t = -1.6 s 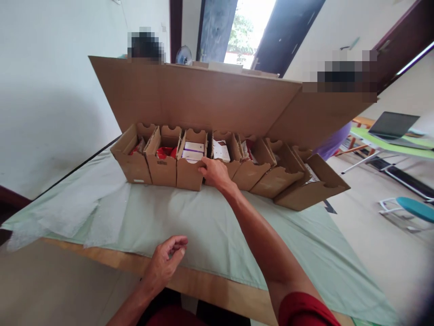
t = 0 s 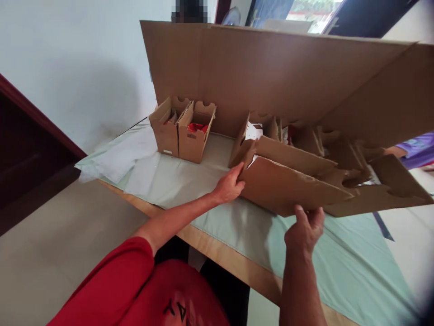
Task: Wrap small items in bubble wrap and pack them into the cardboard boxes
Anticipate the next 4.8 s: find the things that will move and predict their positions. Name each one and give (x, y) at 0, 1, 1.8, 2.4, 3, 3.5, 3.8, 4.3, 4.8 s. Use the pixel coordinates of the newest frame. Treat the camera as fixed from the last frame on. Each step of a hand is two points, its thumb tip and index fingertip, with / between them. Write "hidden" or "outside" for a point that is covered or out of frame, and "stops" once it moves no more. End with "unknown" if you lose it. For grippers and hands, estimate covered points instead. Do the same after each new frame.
small bubble wrap sheet: hidden (216, 213) (219, 226) (228, 233) (229, 229) (227, 231) stops
left hand: (242, 185)/(244, 166) (181, 212)/(194, 211) (202, 197)/(206, 192) (190, 210)/(200, 208) (222, 221)/(226, 219) (218, 223)/(221, 219) (224, 221)/(231, 214) (222, 229)/(226, 212) (222, 229)/(224, 211)
right hand: (293, 205)/(303, 201) (250, 227)/(245, 221) (245, 246)/(239, 241) (253, 263)/(245, 254) (245, 276)/(240, 270) (248, 241)/(249, 230) (242, 230)/(242, 215) (236, 238)/(237, 223) (234, 233)/(233, 218)

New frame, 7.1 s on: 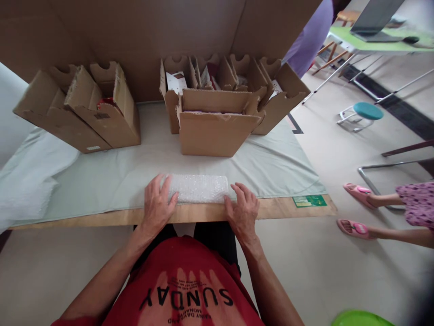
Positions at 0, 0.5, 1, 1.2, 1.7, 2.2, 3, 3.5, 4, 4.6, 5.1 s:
cardboard box with white and purple packets: (217, 125) (217, 125) (217, 125) (217, 125) (217, 125) (217, 125) (217, 125) (217, 125) (217, 125) (216, 126) (189, 121)
small bubble wrap sheet: (197, 188) (199, 188) (197, 189) (198, 189) (198, 190) (219, 127) (220, 113) (217, 115) (220, 107) (216, 113) (183, 101)
left hand: (177, 190)/(172, 176) (192, 195)/(193, 179) (168, 185)/(162, 184) (169, 186)/(169, 188) (168, 183)/(165, 176) (171, 126)/(179, 127) (191, 116)/(191, 115) (192, 112)/(193, 117) (197, 98)/(200, 103) (197, 131)/(189, 119) (161, 137)/(153, 122)
right hand: (225, 194)/(227, 184) (203, 198)/(205, 184) (225, 184)/(228, 178) (222, 184)/(223, 183) (229, 185)/(231, 178) (268, 128)/(262, 120) (247, 113)/(242, 120) (253, 111)/(250, 115) (262, 93)/(256, 99) (238, 133)/(241, 127) (222, 134)/(225, 123)

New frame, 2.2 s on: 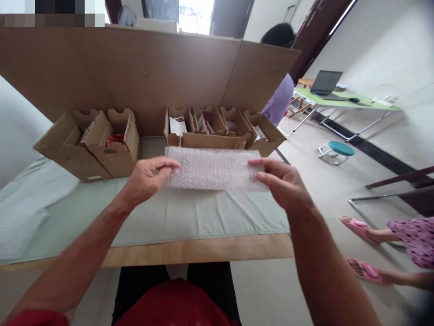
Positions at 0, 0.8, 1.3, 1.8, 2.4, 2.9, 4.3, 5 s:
cardboard box with white and purple packets: (209, 142) (209, 142) (209, 142) (209, 142) (211, 162) (187, 163) (133, 181) (151, 151)
small bubble wrap sheet: (212, 169) (213, 153) (210, 154) (212, 150) (209, 152) (183, 146) (137, 174) (152, 141)
left hand: (172, 167)/(178, 167) (188, 154)/(189, 154) (189, 151)/(190, 155) (194, 143)/(196, 146) (194, 167)/(186, 155) (162, 175)/(156, 160) (158, 230)/(129, 211) (176, 182)/(157, 166)
right hand: (252, 172)/(247, 164) (236, 154)/(232, 159) (240, 153)/(238, 155) (246, 142)/(241, 145) (229, 171)/(231, 164) (214, 174)/(217, 164) (158, 160)/(161, 147) (173, 182)/(169, 179)

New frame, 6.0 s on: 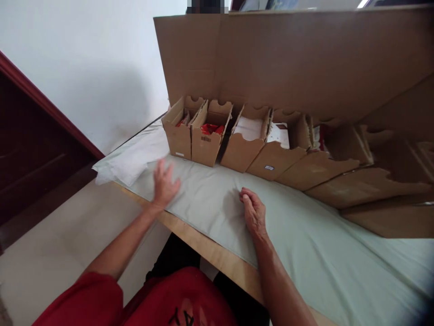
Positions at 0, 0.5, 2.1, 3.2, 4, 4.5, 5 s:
creased whitish bubble wrap sheet: hidden hidden (118, 170) hidden (188, 203) (190, 221) (196, 217)
left hand: (178, 179)/(175, 164) (142, 160)/(147, 159) (143, 202)/(147, 203) unknown
right hand: (244, 195)/(240, 191) (241, 193)/(237, 192) (327, 260)/(330, 257) (186, 214)/(190, 199) (218, 199)/(220, 202) (220, 211)/(216, 218) unknown

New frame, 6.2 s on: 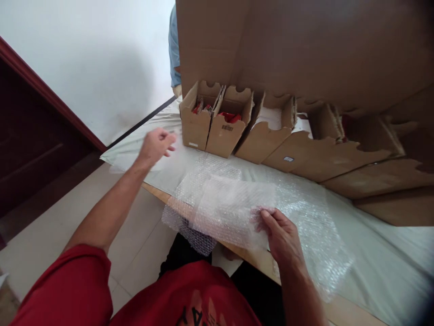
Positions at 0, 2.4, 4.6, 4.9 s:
large bubble wrap sheet: (311, 231) (311, 231) (303, 239) (301, 240)
long clear bubble wrap sheet: (195, 203) (195, 203) (134, 154) (139, 153)
creased whitish bubble wrap sheet: (234, 208) (160, 134) (160, 134) hidden
narrow bubble wrap strip: (125, 163) (167, 165) (171, 155) (171, 155)
left hand: (173, 137)/(172, 140) (140, 153)/(138, 150) (141, 143)/(132, 142) unknown
right hand: (260, 210)/(256, 212) (206, 164)/(206, 156) (339, 251)/(357, 253) (340, 250)/(347, 248)

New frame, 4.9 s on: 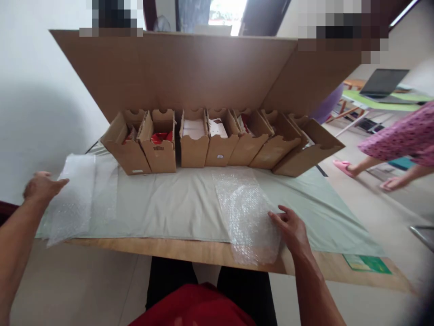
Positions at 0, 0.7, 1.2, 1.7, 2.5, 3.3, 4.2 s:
large bubble wrap sheet: (248, 216) (252, 251) (238, 240) (243, 223) (234, 221) stops
long clear bubble wrap sheet: (60, 206) (81, 196) stops
right hand: (269, 210)/(274, 206) (286, 255)/(275, 239) (272, 279)/(282, 253) (274, 235)/(269, 251) (260, 230)/(259, 235) (257, 228)/(257, 234) (250, 228)/(252, 215)

